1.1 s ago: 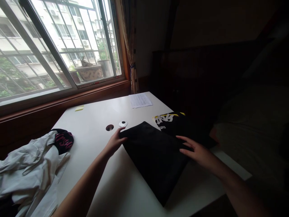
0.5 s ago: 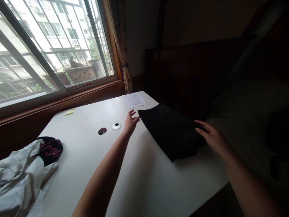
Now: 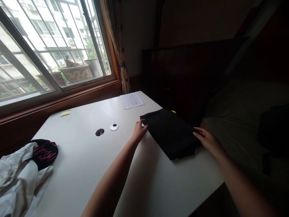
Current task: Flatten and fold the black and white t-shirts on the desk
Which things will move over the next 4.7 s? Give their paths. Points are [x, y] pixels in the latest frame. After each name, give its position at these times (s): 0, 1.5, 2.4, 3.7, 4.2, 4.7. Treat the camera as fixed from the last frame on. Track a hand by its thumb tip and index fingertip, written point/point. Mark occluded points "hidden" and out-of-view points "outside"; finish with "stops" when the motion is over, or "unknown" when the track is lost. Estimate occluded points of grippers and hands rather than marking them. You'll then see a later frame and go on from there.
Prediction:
white t-shirt: [20, 180] [20, 180] [20, 180] outside outside hidden
left hand: [148, 125]/[146, 120] [166, 139]/[167, 131] [99, 170]/[105, 158] [28, 186]/[29, 175] [13, 184]/[6, 177] outside

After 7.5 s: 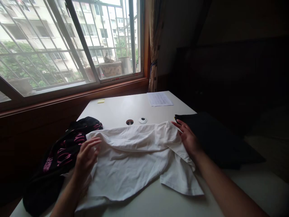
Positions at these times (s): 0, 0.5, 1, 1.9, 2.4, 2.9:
white t-shirt: [138, 159] [139, 160] [140, 152] [137, 148] [136, 147] [123, 143]
left hand: [100, 149]/[101, 143] [119, 167]/[119, 166] [125, 177]/[130, 174] [158, 198]/[159, 178] [134, 167]/[137, 164] [90, 132]/[87, 126]
right hand: [181, 126]/[177, 121] [171, 135]/[169, 126] [184, 126]/[186, 120] [183, 126]/[179, 121] [179, 135]/[175, 121] [165, 140]/[162, 131]

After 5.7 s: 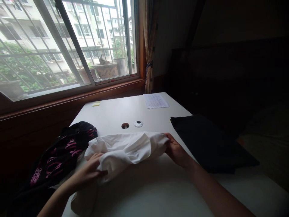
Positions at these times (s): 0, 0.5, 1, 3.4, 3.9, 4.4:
white t-shirt: [124, 154] [132, 149] [141, 143] [133, 160] [142, 167] [141, 165]

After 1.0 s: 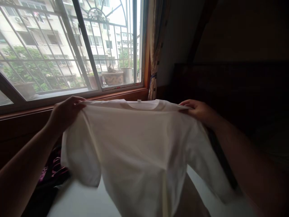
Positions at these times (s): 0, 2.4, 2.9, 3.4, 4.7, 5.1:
white t-shirt: [142, 151] [133, 167] [143, 176] [142, 174] [142, 174] [141, 170]
black t-shirt with pink print: [51, 174] [51, 174] [51, 174] [51, 174] [65, 151] [62, 152]
left hand: [86, 104]/[85, 101] outside/[100, 211] unknown
right hand: [181, 109]/[180, 106] [192, 198]/[190, 205] outside [189, 174]/[184, 171] [170, 136]/[167, 134] [170, 127]/[172, 124]

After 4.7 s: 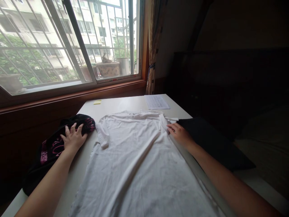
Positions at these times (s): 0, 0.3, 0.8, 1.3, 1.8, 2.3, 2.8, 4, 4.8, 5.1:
white t-shirt: [140, 162] [140, 161] [138, 160] [137, 161] [136, 160] [138, 159] stops
left hand: [87, 131]/[82, 125] [107, 128]/[102, 124] [94, 126]/[94, 124] unknown
right hand: [170, 128]/[166, 126] [169, 119]/[171, 116] [176, 110]/[176, 110] [186, 115]/[186, 114] [181, 114]/[179, 111] [142, 120]/[142, 117] [145, 117]/[147, 113] [175, 125]/[180, 120] unknown

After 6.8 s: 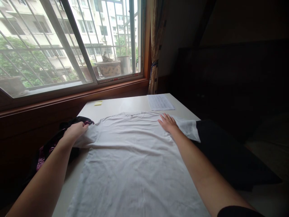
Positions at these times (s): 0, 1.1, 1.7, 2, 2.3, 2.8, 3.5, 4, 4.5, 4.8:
white t-shirt: hidden [135, 161] [135, 162] [135, 161] [135, 161] [135, 161] [137, 160] [135, 157] stops

